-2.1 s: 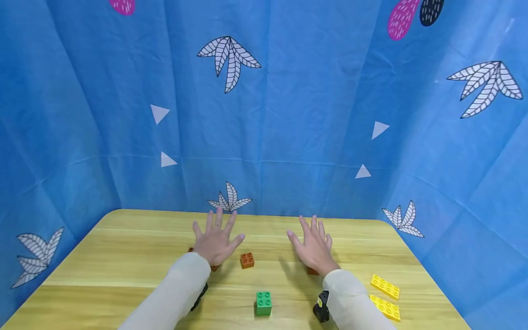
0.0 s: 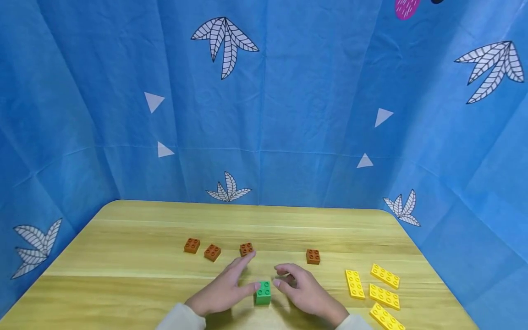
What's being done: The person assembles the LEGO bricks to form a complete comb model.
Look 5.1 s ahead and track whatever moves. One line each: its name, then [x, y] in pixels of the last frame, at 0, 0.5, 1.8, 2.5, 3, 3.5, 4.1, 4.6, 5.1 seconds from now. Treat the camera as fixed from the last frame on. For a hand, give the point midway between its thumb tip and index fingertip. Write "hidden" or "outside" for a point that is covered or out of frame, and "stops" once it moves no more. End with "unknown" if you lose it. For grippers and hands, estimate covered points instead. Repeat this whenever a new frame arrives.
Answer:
brown 2x2 brick: [313, 257] [313, 257] [313, 257] [313, 257] [311, 254] [311, 254] [311, 255] [309, 256] [296, 261]
left hand: [260, 263] [265, 276] [265, 289] stops
right hand: [276, 271] [272, 280] [271, 284] [294, 266] [312, 248] [314, 250] [313, 253] [310, 253] [297, 259]

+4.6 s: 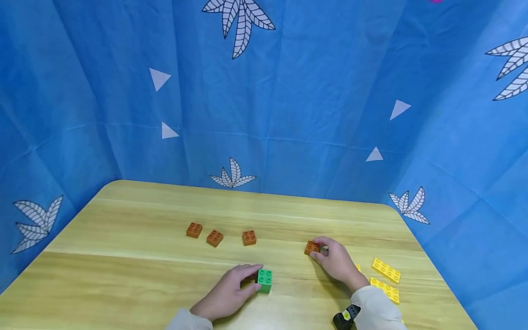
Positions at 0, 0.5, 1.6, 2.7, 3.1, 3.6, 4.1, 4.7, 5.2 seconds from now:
brown 2x2 brick: [312, 248] [300, 253] [273, 268] [267, 274] stops
right hand: [312, 246] [300, 251] [271, 265] [266, 272] stops

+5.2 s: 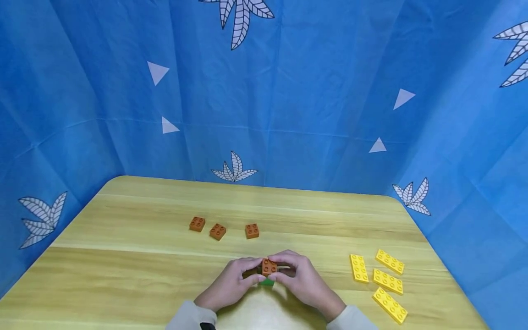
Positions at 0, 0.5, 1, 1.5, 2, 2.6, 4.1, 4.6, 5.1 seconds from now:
yellow 2x4 plate: [359, 268] [359, 268] [359, 268] [359, 268] [359, 268] [356, 267] [358, 267] [349, 262] [335, 258]
right hand: [269, 267] [269, 266] [289, 259] [302, 264] [326, 262] [350, 263] [358, 270] [350, 264] [336, 263]

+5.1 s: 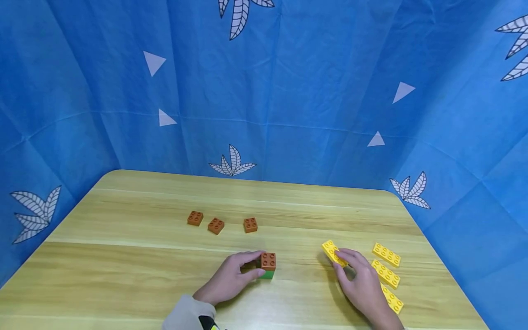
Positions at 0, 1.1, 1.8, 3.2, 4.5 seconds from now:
yellow 2x4 plate: [334, 253] [290, 258] [275, 260] stops
right hand: [334, 257] [294, 262] [280, 263] stops

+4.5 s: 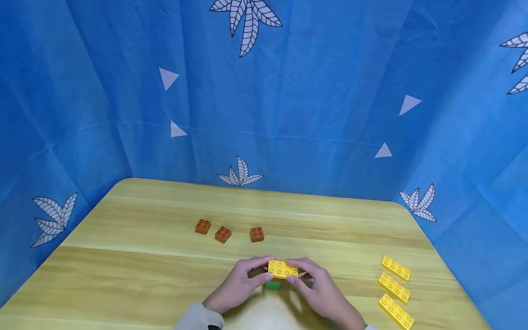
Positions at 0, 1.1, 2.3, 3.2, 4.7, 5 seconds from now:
brown 2x2 brick: [223, 235] [223, 235] [232, 236] [274, 257] [277, 263] [276, 264]
left hand: [277, 265] [229, 230] [235, 233] [276, 254] [280, 262] [279, 263]

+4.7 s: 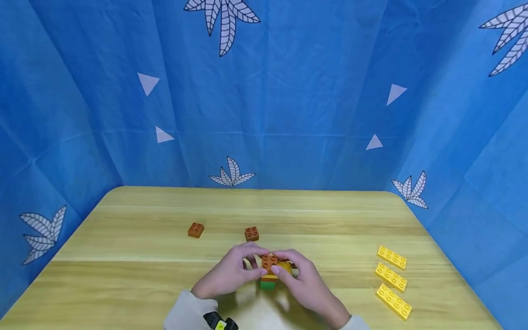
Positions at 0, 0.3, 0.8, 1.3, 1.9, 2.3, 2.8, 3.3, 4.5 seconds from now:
right hand: [272, 259] [271, 260] [271, 262] [271, 261] [272, 260] [272, 260] [272, 259] [277, 259] [345, 271]

